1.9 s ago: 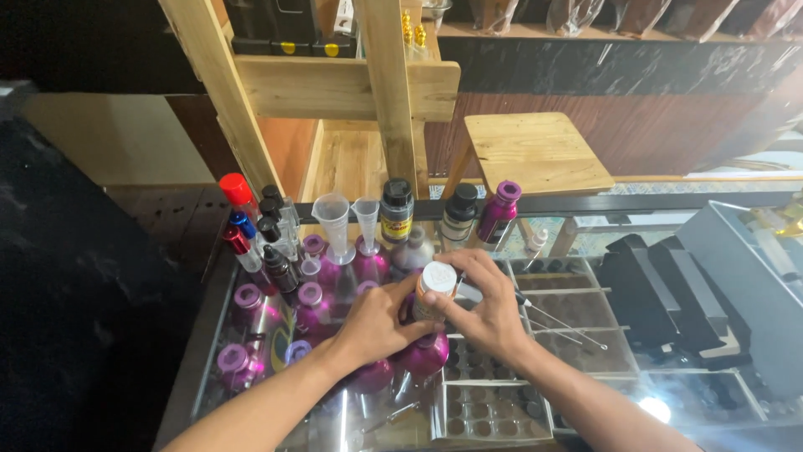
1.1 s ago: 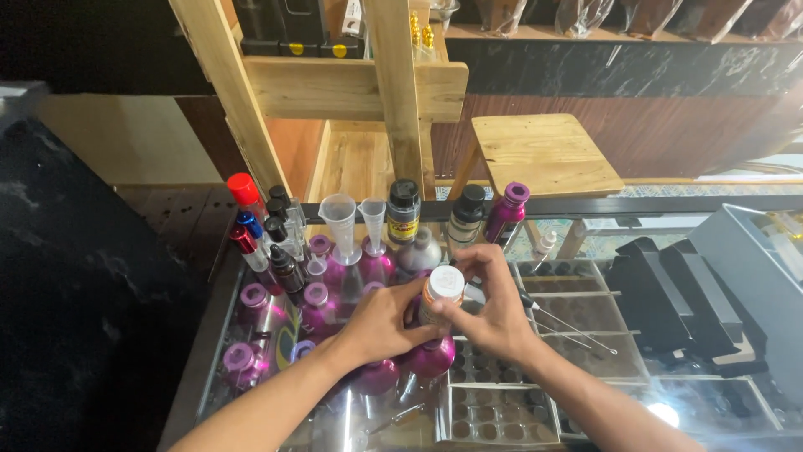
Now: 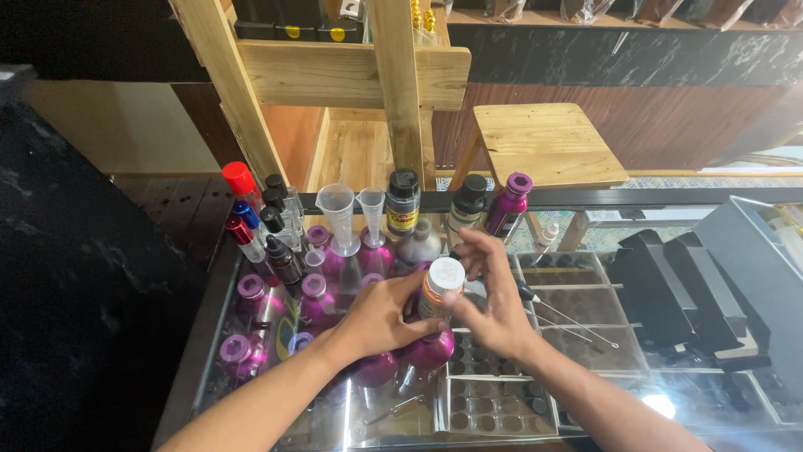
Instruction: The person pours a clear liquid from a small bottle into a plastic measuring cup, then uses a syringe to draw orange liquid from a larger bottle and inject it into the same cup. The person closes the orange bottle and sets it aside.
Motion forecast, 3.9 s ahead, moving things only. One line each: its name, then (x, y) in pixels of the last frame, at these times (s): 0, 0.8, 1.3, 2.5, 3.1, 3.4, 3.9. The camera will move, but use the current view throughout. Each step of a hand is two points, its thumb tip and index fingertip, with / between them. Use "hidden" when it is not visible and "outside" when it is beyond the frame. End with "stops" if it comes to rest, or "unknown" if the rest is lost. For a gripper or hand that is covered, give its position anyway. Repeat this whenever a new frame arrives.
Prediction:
white screw cap: (447, 274) (448, 272) (490, 245) hidden hidden (442, 258) (442, 258)
left hand: (451, 325)/(448, 274) (452, 327)/(447, 274) (447, 324)/(443, 274) (425, 289)/(430, 257) (429, 286)/(433, 280) (424, 285)/(427, 281) (430, 297)/(435, 287)
right hand: (448, 295)/(463, 230) (434, 296)/(463, 233) (492, 260)/(498, 212) (415, 335)/(426, 259) (423, 318)/(419, 250) (427, 315)/(418, 265) (430, 327)/(430, 279)

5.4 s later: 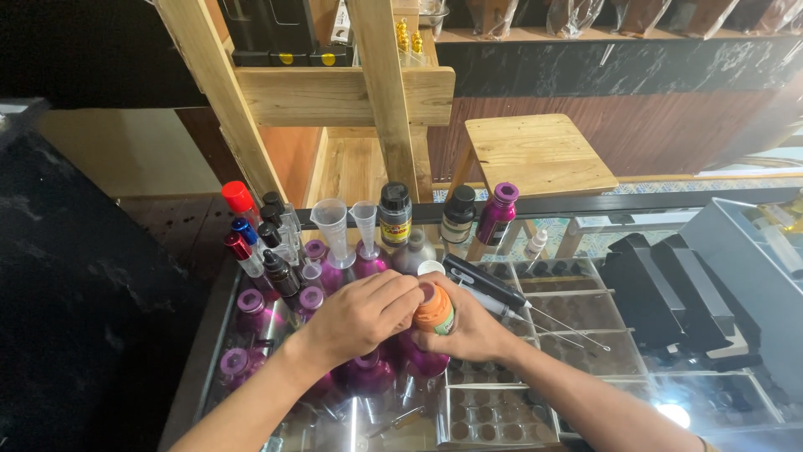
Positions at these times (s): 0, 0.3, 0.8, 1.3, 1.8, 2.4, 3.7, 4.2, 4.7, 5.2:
white screw cap: (430, 269) (430, 269) (430, 269) (430, 269) (430, 269) (430, 269) (430, 269) (431, 264) (404, 265) (404, 268)
left hand: (408, 294)/(419, 295) (407, 292)/(418, 296) (424, 300)/(427, 296) (424, 297)/(422, 300) (424, 292)/(422, 300) (426, 298)/(429, 300) (420, 292)/(427, 288) (426, 302)/(425, 294) (407, 285)/(403, 280) (406, 282)/(401, 269)
right hand: (408, 340)/(405, 297) (411, 338)/(411, 299) (416, 336)/(412, 298) (413, 334)/(409, 297) (414, 334)/(410, 293) (412, 336)/(410, 298) (427, 329)/(426, 295) stops

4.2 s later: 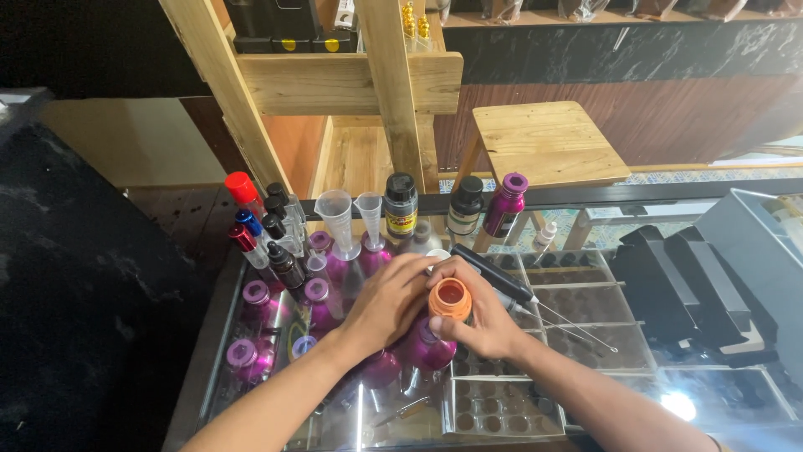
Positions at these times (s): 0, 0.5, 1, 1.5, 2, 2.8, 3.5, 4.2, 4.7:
orange bottle with green label: (448, 305) (449, 306) (448, 304) (437, 302) (434, 303) (434, 308) (402, 312) (409, 329) (412, 329)
white screw cap: (438, 256) (410, 257) stops
clear syringe with long needle: (504, 299) (504, 299) (504, 299) (504, 299) (464, 277) (456, 265) (494, 245) (488, 249) (476, 257)
left hand: (432, 294)/(432, 286) (414, 277)/(409, 272) (412, 274)/(407, 261) (421, 306)/(431, 266) (448, 329)/(445, 280) (447, 325)/(438, 282) (399, 283)/(428, 297) (419, 296)/(443, 320) (426, 293)/(443, 327)
right hand: (433, 323)/(432, 287) (429, 323)/(431, 287) (431, 320)/(431, 285) (462, 299)/(430, 264) (471, 284)/(467, 273) (457, 275)/(458, 260) (519, 232)/(502, 230) (528, 225)/(499, 220) (505, 226)/(491, 221)

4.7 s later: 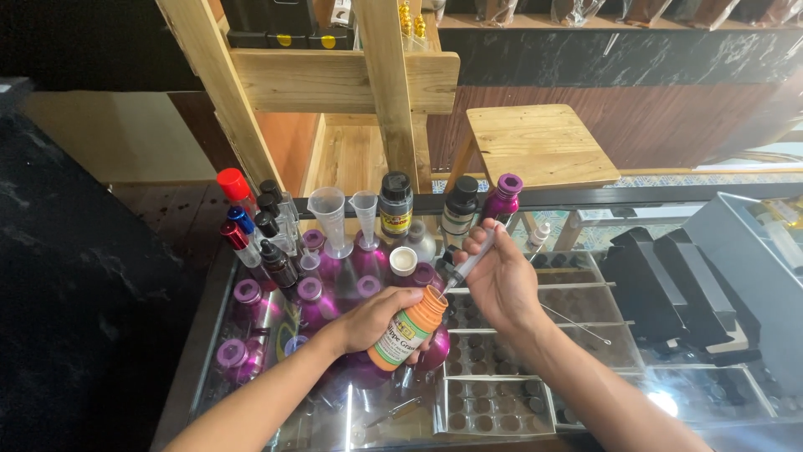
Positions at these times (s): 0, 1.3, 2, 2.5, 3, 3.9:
orange bottle with green label: (408, 329) (411, 333) (407, 331) (405, 328) (422, 308) (432, 307)
clear syringe with long needle: (474, 256) (476, 266) (484, 250) (510, 238) stops
left hand: (422, 292)/(439, 326) (430, 300)/(438, 329) (422, 298)/(439, 322) (416, 311)/(437, 315) (432, 323)/(432, 280) (440, 323)/(440, 274)
right hand: (500, 226)/(486, 221) (517, 223)/(488, 228) (515, 235)/(484, 223) (536, 223)/(519, 213) (537, 231)/(515, 223) (537, 229)/(513, 224)

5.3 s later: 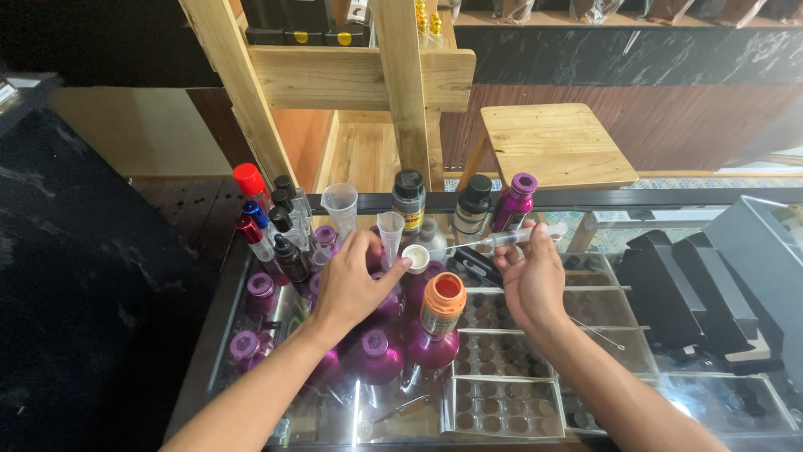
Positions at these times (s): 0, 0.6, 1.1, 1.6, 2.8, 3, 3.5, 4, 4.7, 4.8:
narrow clear measuring cup: (390, 239) (386, 261) (386, 281) (385, 281) (386, 288) stops
left hand: (407, 265)/(377, 258) (387, 259)/(396, 245) (393, 258)/(402, 244) (390, 249)/(417, 251) (381, 249)/(414, 262) (384, 248)/(415, 263) stops
right hand: (547, 230)/(527, 223) (546, 227)/(528, 221) (538, 228)/(526, 223) (533, 226)/(530, 224) (524, 230)/(548, 219) stops

